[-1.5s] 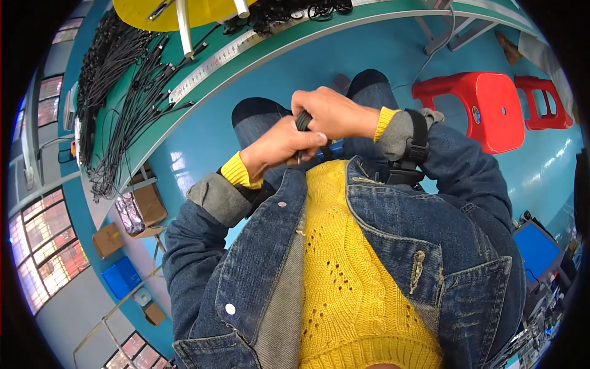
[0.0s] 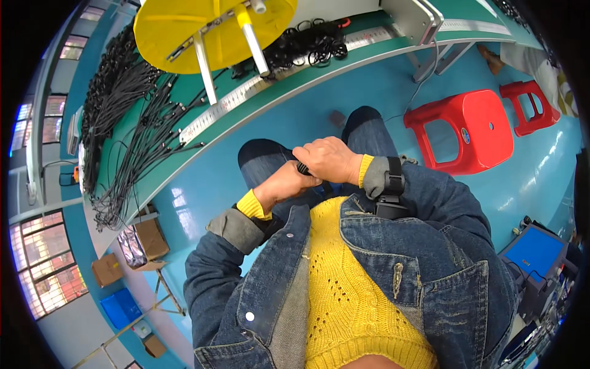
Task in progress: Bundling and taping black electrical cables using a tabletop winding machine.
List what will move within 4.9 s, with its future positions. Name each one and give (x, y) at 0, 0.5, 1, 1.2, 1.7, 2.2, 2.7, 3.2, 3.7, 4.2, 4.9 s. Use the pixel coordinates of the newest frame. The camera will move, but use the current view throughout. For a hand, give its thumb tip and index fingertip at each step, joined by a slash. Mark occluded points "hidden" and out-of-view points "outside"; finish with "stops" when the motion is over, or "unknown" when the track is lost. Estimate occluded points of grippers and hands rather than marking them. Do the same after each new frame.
black cable: (302, 168) (286, 146) (266, 130) (265, 131) (289, 140) (290, 139) (299, 142) (260, 172) hidden hidden hidden
black cable: hidden hidden hidden hidden hidden hidden hidden hidden hidden (135, 155) (228, 62)
black elastic band: hidden hidden (293, 127) (290, 148) (289, 127) hidden hidden hidden hidden hidden hidden
left hand: (321, 180)/(315, 180) (306, 152)/(302, 156) (288, 128)/(290, 129) (288, 131)/(289, 132) (312, 151)/(308, 150) (312, 153)/(307, 138) (323, 160)/(316, 144) (265, 183)/(260, 186) (143, 146)/(139, 142) (132, 161)/(130, 153) (205, 91)/(199, 84)
right hand: (307, 164)/(308, 157) (302, 63)/(303, 58) (297, 125)/(298, 131) (302, 157)/(294, 162) (302, 143)/(282, 121) (299, 155)/(290, 135) (281, 150)/(299, 134) (310, 179)/(324, 180) (318, 177)/(324, 176) (305, 148)/(304, 148) (295, 52)/(289, 34)

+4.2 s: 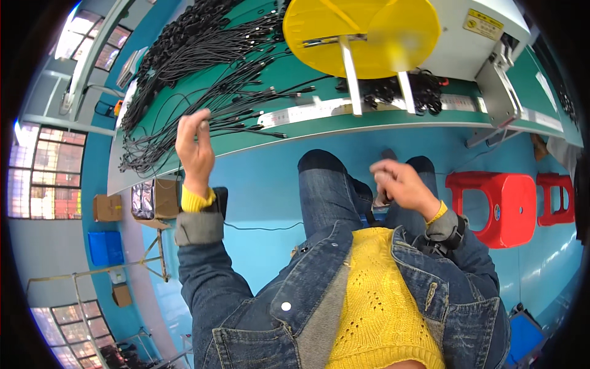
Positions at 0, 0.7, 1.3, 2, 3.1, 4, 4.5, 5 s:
black cable: (210, 117) (371, 83) (361, 40) (345, 51) (397, 70) (375, 65) (376, 76) (382, 79)
left hand: (204, 122)/(206, 113) (339, 96)/(336, 87) (331, 50)/(330, 45) (321, 70)/(318, 56) (402, 93)/(400, 83) (374, 85)/(355, 40) (374, 87)/(363, 54) (378, 90)/(373, 71)
right hand: (376, 180)/(372, 178) (421, 102)/(427, 87) (403, 73)/(407, 71) (410, 142)/(410, 140) (388, 119)/(395, 113) (388, 90)/(408, 46) (380, 96)/(396, 65) (373, 94)/(391, 81)

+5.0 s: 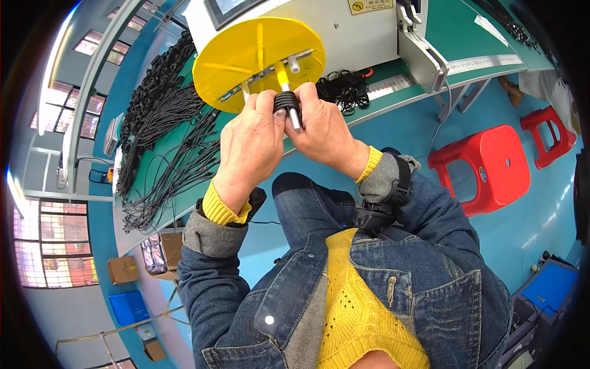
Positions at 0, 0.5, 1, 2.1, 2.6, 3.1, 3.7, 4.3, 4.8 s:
black cable: (286, 102) (309, 169) (316, 204) (327, 205) (308, 187) (276, 162) (277, 160) (308, 181) (320, 186)
black elastic band: hidden hidden hidden hidden hidden (295, 129) (302, 171) (331, 170) (326, 191)
left hand: (282, 115)/(274, 100) (308, 180)/(298, 170) (329, 197)/(335, 200) (342, 219)/(342, 219) (326, 195)/(323, 196) (296, 159)/(295, 162) (300, 161)/(294, 157) (322, 197)/(323, 190) (321, 199)/(337, 191)
right hand: (285, 117)/(297, 100) (312, 166)/(317, 156) (325, 187)/(325, 180) (331, 205)/(333, 195) (316, 155)/(315, 145) (303, 134)/(305, 130) (314, 184)/(311, 183) (339, 185)/(327, 171) (327, 203)/(325, 189)

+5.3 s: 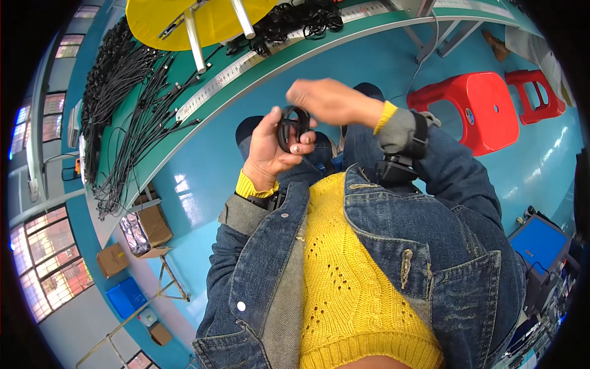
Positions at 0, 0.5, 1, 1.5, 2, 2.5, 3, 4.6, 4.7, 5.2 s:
left hand: (275, 105)/(310, 117) (276, 103)/(315, 117) (282, 109)/(309, 128) (285, 124)/(311, 132) (285, 127)/(315, 136) (320, 148)/(315, 142) (291, 116)/(312, 138) (101, 150)/(104, 148) (89, 146)/(92, 143) (115, 191)/(118, 184)
right hand: (289, 97)/(296, 103) (279, 107)/(297, 118) (282, 108)/(293, 117) (290, 106)/(304, 117) (292, 110)/(301, 124) (285, 117)/(307, 124) (288, 105)/(306, 123) (325, 136)/(333, 141) (326, 136)/(334, 141) (321, 136)/(331, 140)

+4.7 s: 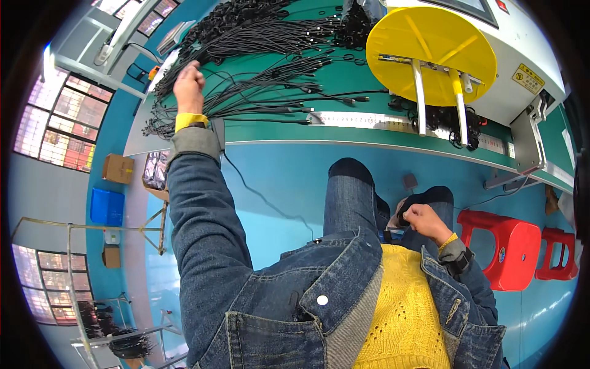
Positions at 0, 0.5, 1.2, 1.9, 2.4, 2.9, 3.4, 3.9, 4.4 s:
black cable: hidden (212, 124) (257, 129) (246, 86) (238, 99) (307, 163) (379, 166) (433, 94) (429, 67)
left hand: (194, 69)/(199, 68) (198, 131)/(205, 127) (261, 131)/(261, 141) (253, 70)/(256, 79) (235, 72)/(248, 68) (281, 175)/(284, 175) (345, 173)/(357, 171) (416, 96)/(414, 88) (415, 68)/(409, 65)
right hand: (405, 215)/(407, 222) (401, 213)/(405, 220) (393, 211)/(398, 212) (402, 209)/(406, 213) (405, 211)/(409, 214) (457, 189)/(477, 158) (471, 172)/(480, 157) (459, 118)/(466, 108) (448, 88)/(455, 93)

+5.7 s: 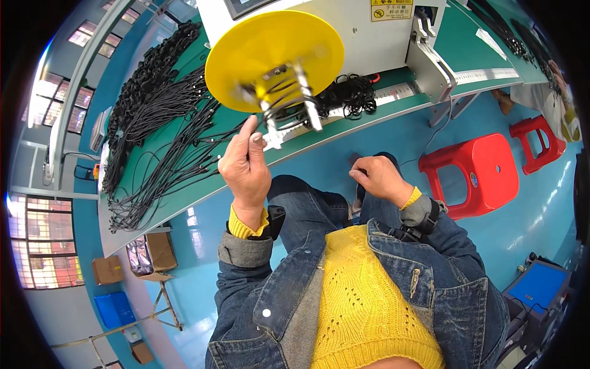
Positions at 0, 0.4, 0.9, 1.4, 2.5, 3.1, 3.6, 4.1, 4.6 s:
black cable: (281, 96) (291, 104) (292, 102) (295, 107) (323, 186) (326, 227) (326, 216) (328, 206) (315, 188)
left hand: (259, 134)/(251, 118) (283, 126)/(274, 102) (273, 117)/(252, 81) (279, 119)/(276, 95) (312, 183)/(311, 174) (352, 215)/(348, 217) (347, 215)/(342, 223) (345, 218)/(346, 223) (333, 196)/(329, 198)
right hand: (353, 174)/(356, 173) (349, 160)/(352, 158) (307, 122)/(323, 59) (300, 127)/(312, 85) (328, 175)/(334, 164) (334, 197)/(334, 186) (336, 204)/(335, 195) (333, 202)/(332, 195) (331, 147)/(325, 138)

